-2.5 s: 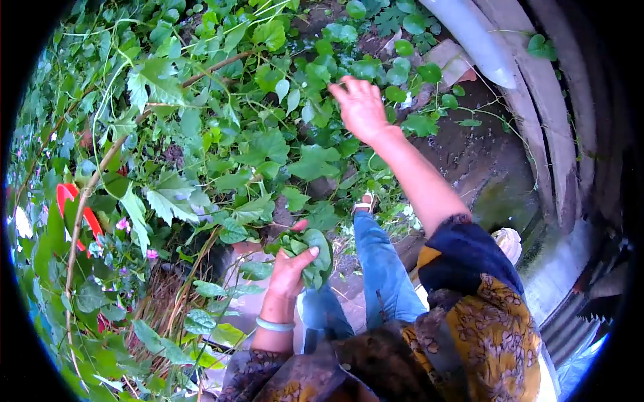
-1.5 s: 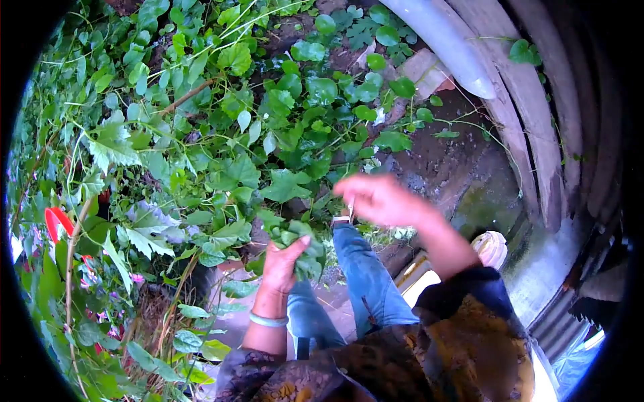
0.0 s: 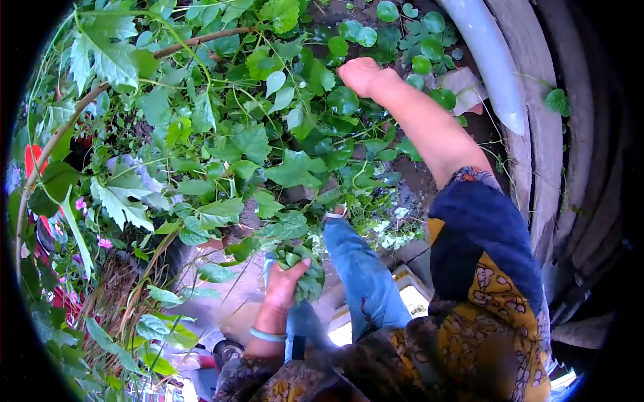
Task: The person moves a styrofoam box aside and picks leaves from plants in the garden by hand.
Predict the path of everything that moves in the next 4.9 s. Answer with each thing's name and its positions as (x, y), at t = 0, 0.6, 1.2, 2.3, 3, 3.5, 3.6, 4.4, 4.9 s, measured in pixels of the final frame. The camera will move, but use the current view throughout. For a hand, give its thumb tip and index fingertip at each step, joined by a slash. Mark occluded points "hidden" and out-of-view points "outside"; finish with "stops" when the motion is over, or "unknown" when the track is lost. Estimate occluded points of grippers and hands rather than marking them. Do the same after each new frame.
bunch of green leaves: (303, 271) (299, 270) (302, 273) (303, 272) (301, 269) (300, 269) (299, 270) (296, 283) (287, 297)
thin vine with small leaves: hidden hidden hidden (369, 83) (357, 74) (316, 105) (319, 114) (483, 170) (571, 216)
left hand: (307, 261)/(303, 254) (305, 262)/(301, 254) (311, 262)/(307, 254) (312, 263)/(308, 255) (307, 258)/(304, 253) (307, 258)/(304, 251) (306, 260)/(303, 251) (304, 273)/(301, 265) (294, 287)/(293, 280)
right hand: (354, 80)/(348, 79) (369, 68)/(365, 66) (446, 85)/(445, 74) (365, 73)/(361, 73) (364, 78)/(359, 72) (326, 121)/(324, 126) (329, 136)/(332, 141) (478, 184)/(465, 174) (579, 211)/(569, 178)

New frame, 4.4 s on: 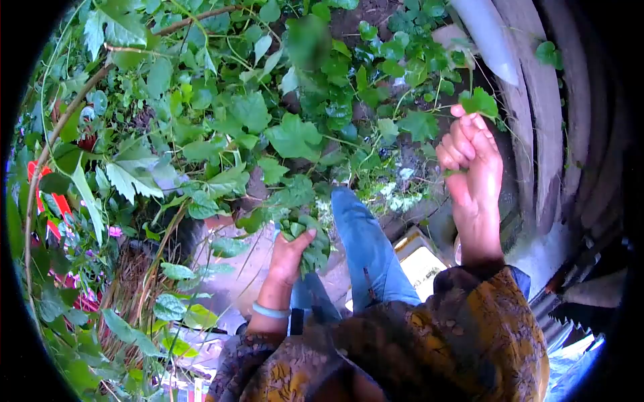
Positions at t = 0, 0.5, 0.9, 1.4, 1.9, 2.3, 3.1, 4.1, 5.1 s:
bunch of green leaves: (306, 242) (298, 257) (295, 260) (302, 253) (297, 253) (296, 252) (294, 251) stops
thin vine with small leaves: (473, 105) (560, 121) (451, 126) hidden hidden hidden hidden hidden hidden
vine with broad lobed leaves: hidden hidden hidden hidden (338, 107) (338, 100) (373, 133) (439, 190) (425, 152)
left hand: (313, 231)/(310, 223) (304, 245)/(302, 238) (301, 250)/(299, 241) (308, 242)/(306, 235) (304, 242)/(301, 236) (302, 242)/(299, 236) (301, 240)/(298, 234) stops
right hand: (469, 117)/(455, 109) (568, 116)/(547, 82) (442, 138)/(437, 127) (358, 128)/(353, 121) (326, 120)/(339, 124) (333, 113)/(337, 112) (390, 144)/(382, 143) (441, 223)/(437, 210) (446, 185)/(442, 177)

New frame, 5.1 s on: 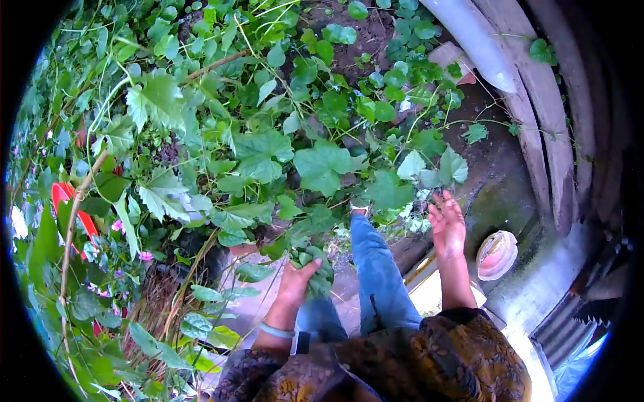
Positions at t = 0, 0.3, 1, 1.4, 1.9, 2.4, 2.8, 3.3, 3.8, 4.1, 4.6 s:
bunch of green leaves: (314, 269) (315, 269) (324, 269) (323, 270) (322, 270) (332, 276) (332, 280) (300, 287) (265, 308) (233, 331) (248, 396)
short leafy vine sprig: hidden hidden (312, 42) (319, 55) (345, 50) (486, 161) (488, 240) hidden hidden hidden hidden
left hand: (320, 260)/(317, 253) (322, 261)/(319, 250) (328, 258)/(324, 251) (330, 261)/(324, 252) (329, 263)/(324, 252) (340, 268)/(333, 258) (339, 270)/(334, 260) (297, 279)/(294, 256) (281, 304)/(259, 278) (240, 331)/(218, 302) (249, 398)/(224, 368)
right hand: (452, 202)/(448, 195) (448, 195)/(442, 188) (298, 63)/(308, 50) (325, 53)/(320, 54) (354, 39)/(343, 39) (511, 192)/(504, 188) (503, 271)/(502, 269) (393, 188)/(386, 168) (393, 191)/(386, 176) (412, 201)/(405, 189) (441, 214)/(434, 205)

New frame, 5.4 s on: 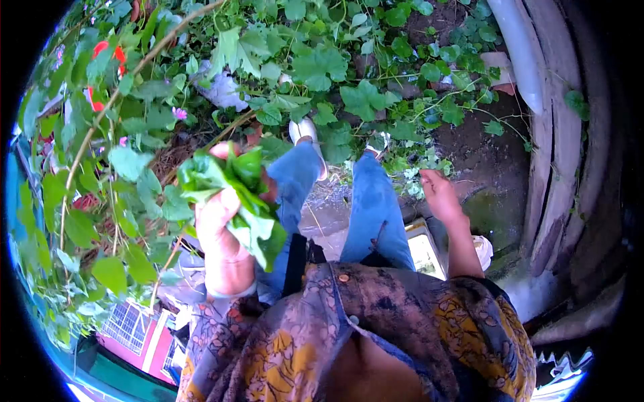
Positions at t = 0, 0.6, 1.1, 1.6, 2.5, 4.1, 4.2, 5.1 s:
bunch of green leaves: (233, 199) (193, 236) (302, 116) (325, 119) (335, 112) (368, 122) (366, 125) (351, 132)
leafy weed stem: hidden hidden hidden outside outside hidden hidden (498, 220)
left hand: (226, 196)/(227, 147) (166, 232)/(164, 184) (312, 97)/(299, 67) (346, 124)/(338, 97) (354, 115)/(346, 101) (386, 128)/(381, 105) (386, 132)/(382, 107) (371, 137)/(366, 112)
right hand: (426, 181)/(424, 174) (418, 173)/(415, 165) (410, 132)/(406, 124) outside outside unknown

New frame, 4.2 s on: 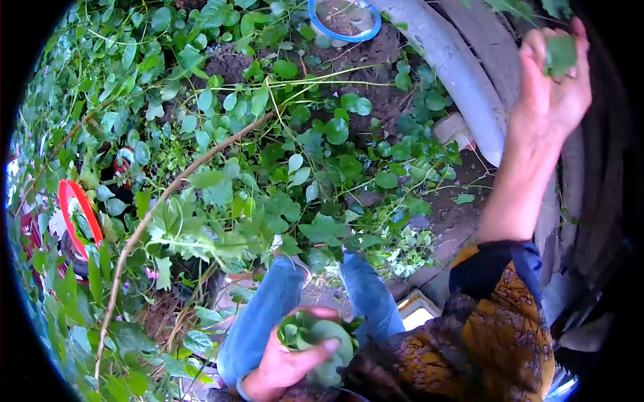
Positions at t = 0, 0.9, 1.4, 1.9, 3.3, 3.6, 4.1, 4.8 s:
bunch of green leaves: (317, 343) (305, 352) (296, 341) (280, 336) (261, 341) (249, 336) (254, 339) (268, 350)
leafy weed stem: (551, 42) (487, 284) hidden hidden hidden hidden hidden hidden
long vine with lobed leaves: hidden hidden hidden hidden hidden (271, 56) (311, 25) (328, 29)
left hand: (337, 343)/(329, 315) (323, 353)/(316, 325) (310, 341)/(304, 317) (294, 335)/(290, 310) (278, 340)/(273, 314) (260, 333)/(260, 309) (263, 338)/(265, 311) (276, 348)/(278, 320)

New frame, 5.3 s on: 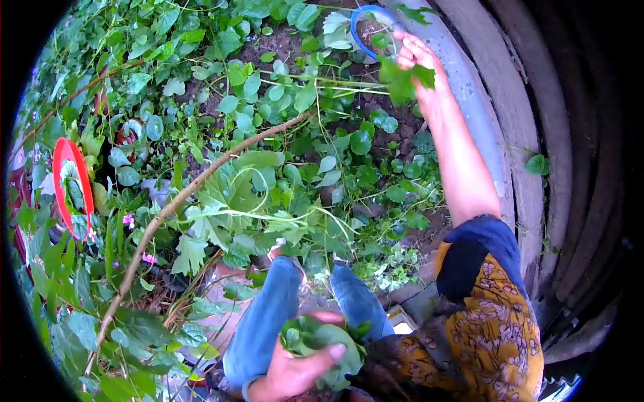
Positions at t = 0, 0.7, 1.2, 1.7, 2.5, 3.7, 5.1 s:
bunch of green leaves: (323, 348) (334, 372) (312, 380) (304, 365) (296, 332) (294, 334) (285, 299)
long vine with lobed leaves: (401, 60) (514, 108) (507, 167) hidden hidden hidden hidden
left hand: (341, 347)/(335, 317) (353, 369)/(347, 340) (328, 376)/(324, 344) (318, 364)/(312, 329) (310, 326)/(306, 297) (310, 327)/(304, 295) (273, 313)/(268, 279)
right hand: (408, 38)/(398, 35) (511, 112)/(499, 108) (561, 195)/(564, 184) (503, 151)/(504, 144) (424, 6)/(428, 9) (462, 109)/(463, 106) outside

